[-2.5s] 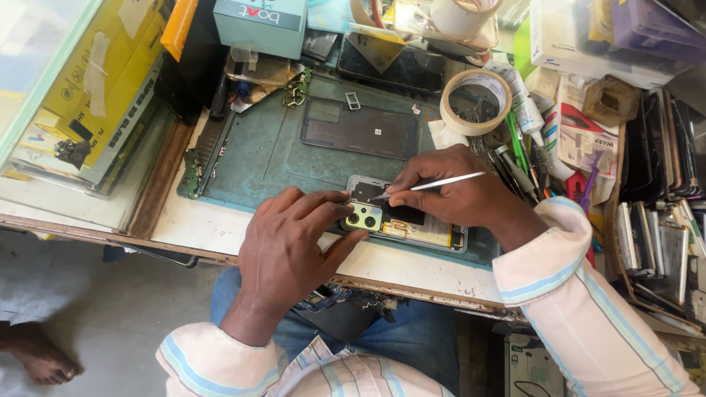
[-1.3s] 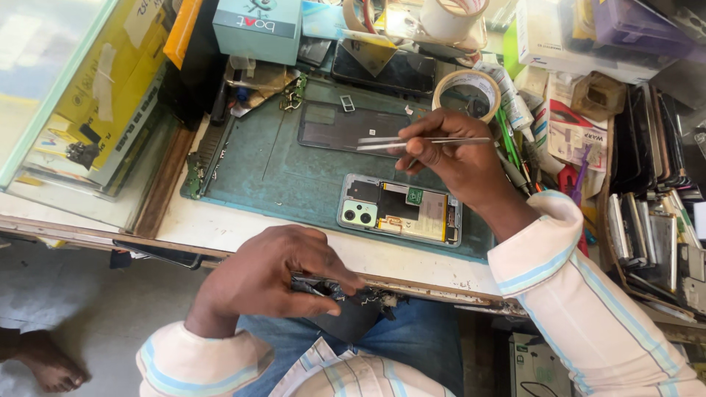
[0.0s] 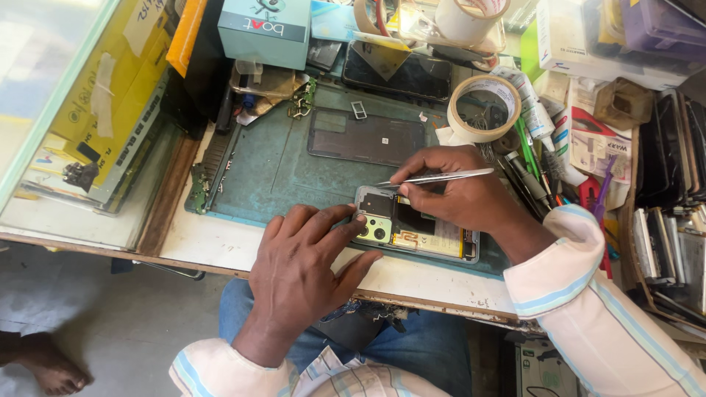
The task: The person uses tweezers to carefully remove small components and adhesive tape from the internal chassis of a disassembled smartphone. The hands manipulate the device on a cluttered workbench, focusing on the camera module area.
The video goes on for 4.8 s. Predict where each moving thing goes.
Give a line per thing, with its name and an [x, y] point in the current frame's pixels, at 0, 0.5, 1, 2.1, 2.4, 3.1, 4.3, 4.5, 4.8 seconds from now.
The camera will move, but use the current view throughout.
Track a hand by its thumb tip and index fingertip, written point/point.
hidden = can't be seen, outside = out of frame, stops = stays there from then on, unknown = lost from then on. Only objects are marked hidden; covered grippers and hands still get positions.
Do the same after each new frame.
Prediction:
metal tweezers: [435, 178] [436, 174] [433, 174] [422, 176] [420, 179] [420, 185] [450, 157] [453, 144] [432, 170]
left hand: [377, 254]/[358, 221] [371, 250]/[355, 220] [370, 248]/[355, 221] [370, 247]/[356, 221] [371, 246]/[356, 220] [369, 246]/[354, 220] [362, 242]/[332, 255] [381, 258]/[351, 242] [390, 239]/[347, 172]
right hand: [406, 195]/[399, 183] [401, 191]/[397, 184] [400, 193]/[396, 183] [387, 191]/[383, 177] [383, 191]/[384, 181] [385, 194]/[384, 183] [426, 167]/[416, 161] [425, 149]/[414, 141] [406, 176]/[403, 168]

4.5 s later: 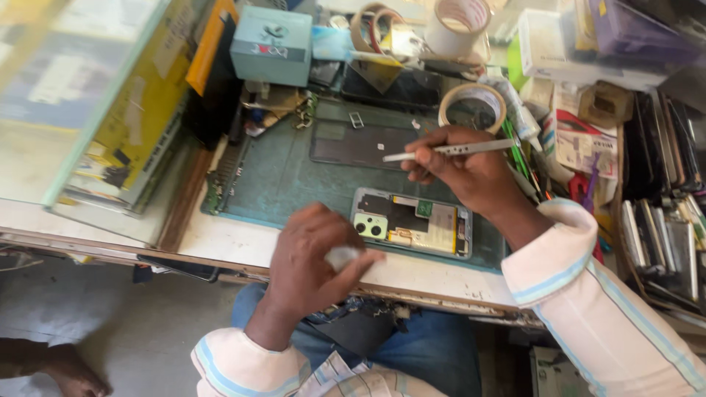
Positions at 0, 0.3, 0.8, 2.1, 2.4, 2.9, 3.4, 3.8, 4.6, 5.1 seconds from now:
metal tweezers: [450, 150] [431, 176] [457, 161] [451, 185] [449, 190] [444, 190] [446, 190] [444, 191] [448, 189] [450, 198]
left hand: [384, 258]/[355, 245] [393, 242]/[351, 179] [390, 247]/[358, 184] [378, 230]/[361, 188] stops
right hand: [423, 155]/[413, 149] [406, 181]/[404, 174] [431, 175]/[419, 173] [421, 200]/[417, 187] [419, 208]/[415, 192] [413, 204]/[409, 192] [414, 205]/[412, 191] [411, 204]/[410, 194] [415, 202]/[417, 192] [414, 206]/[417, 196]

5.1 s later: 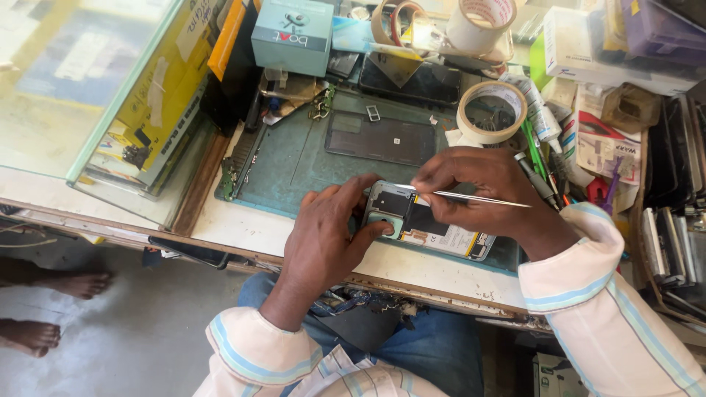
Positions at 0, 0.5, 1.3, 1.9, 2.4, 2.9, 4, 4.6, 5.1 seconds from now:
metal tweezers: [463, 196] [456, 202] [532, 184] [556, 179] [556, 180] [554, 176] [504, 180] [496, 181] [506, 176]
right hand: [425, 203]/[430, 193] [422, 206]/[413, 194] [487, 208]/[482, 195] [514, 214]/[509, 203] [513, 211]/[504, 201] [509, 206]/[501, 198] [466, 191]/[458, 184] [457, 193]/[454, 186] [465, 192]/[460, 187]

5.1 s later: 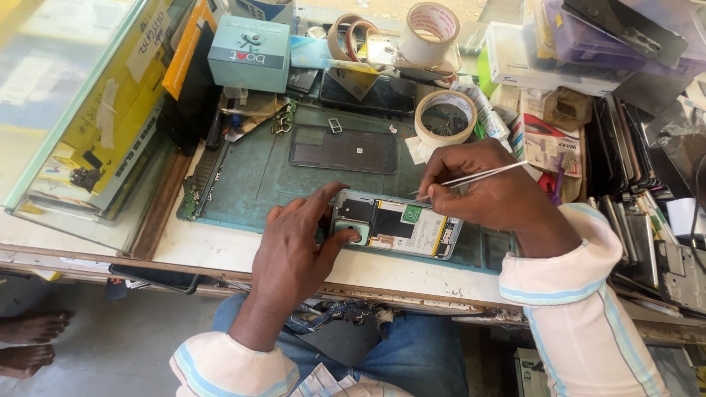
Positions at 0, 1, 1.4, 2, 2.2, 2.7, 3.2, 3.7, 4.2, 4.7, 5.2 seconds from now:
metal tweezers: [468, 179] [453, 186] [458, 184] [457, 190] [471, 187] [480, 182] [466, 196] [477, 195] [465, 177] [437, 197] [433, 187]
right hand: [431, 197]/[426, 192] [411, 202]/[408, 196] [416, 202]/[416, 195] [413, 204]/[407, 195] [424, 205]/[424, 196] [431, 202]/[429, 192] [420, 209]/[409, 199] [436, 195]/[424, 187] [419, 188]/[405, 171] [405, 203]/[393, 189] [402, 195]/[390, 180]

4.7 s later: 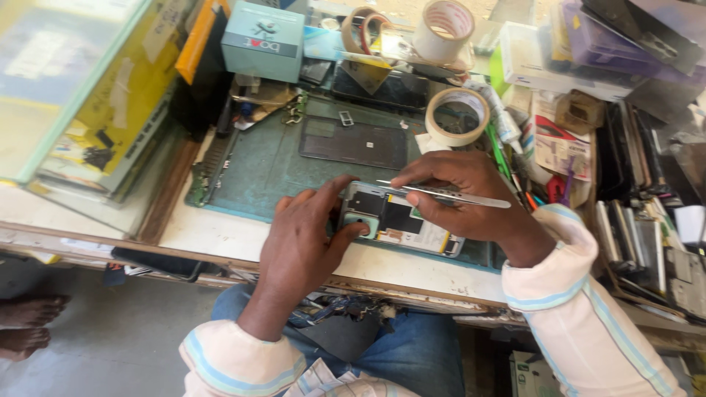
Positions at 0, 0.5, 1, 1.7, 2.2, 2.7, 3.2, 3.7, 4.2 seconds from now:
metal tweezers: [445, 194] [441, 184] [435, 183] [440, 179] [439, 182] [440, 182] [441, 182] [445, 179] [460, 175]
left hand: [365, 228]/[350, 179] [371, 225]/[353, 167] [366, 222]/[345, 160] [353, 214]/[340, 160] [373, 229]/[340, 152] [376, 230]/[343, 160] [377, 229]/[343, 160] [376, 231]/[346, 160] [419, 255]/[411, 155]
right hand: [412, 199]/[400, 185] [409, 191]/[397, 176] [410, 186]/[400, 170] [410, 189]/[404, 177] [411, 197]/[407, 182] [411, 197]/[409, 180] [413, 196]/[409, 181] [415, 194]/[408, 180] [433, 183]/[429, 173]

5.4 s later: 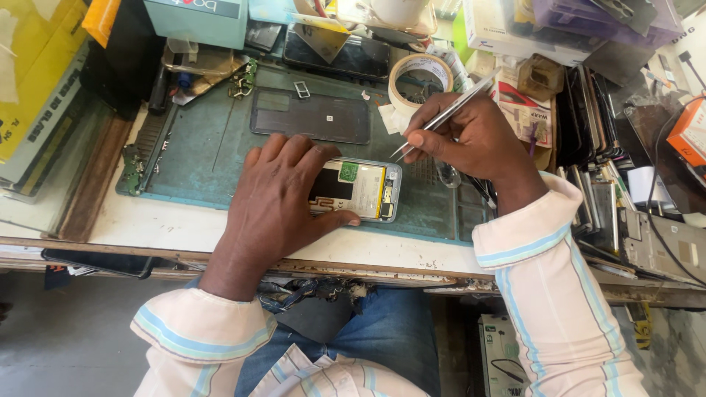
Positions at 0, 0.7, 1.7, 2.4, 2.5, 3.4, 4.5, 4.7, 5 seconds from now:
right hand: [415, 138]/[413, 138] [408, 150]/[403, 146] [405, 147]/[403, 148] [405, 144]/[403, 147] [405, 144]/[401, 148] [405, 144]/[402, 148] [407, 137]/[405, 141] [408, 131]/[405, 136] [402, 133]/[400, 136]

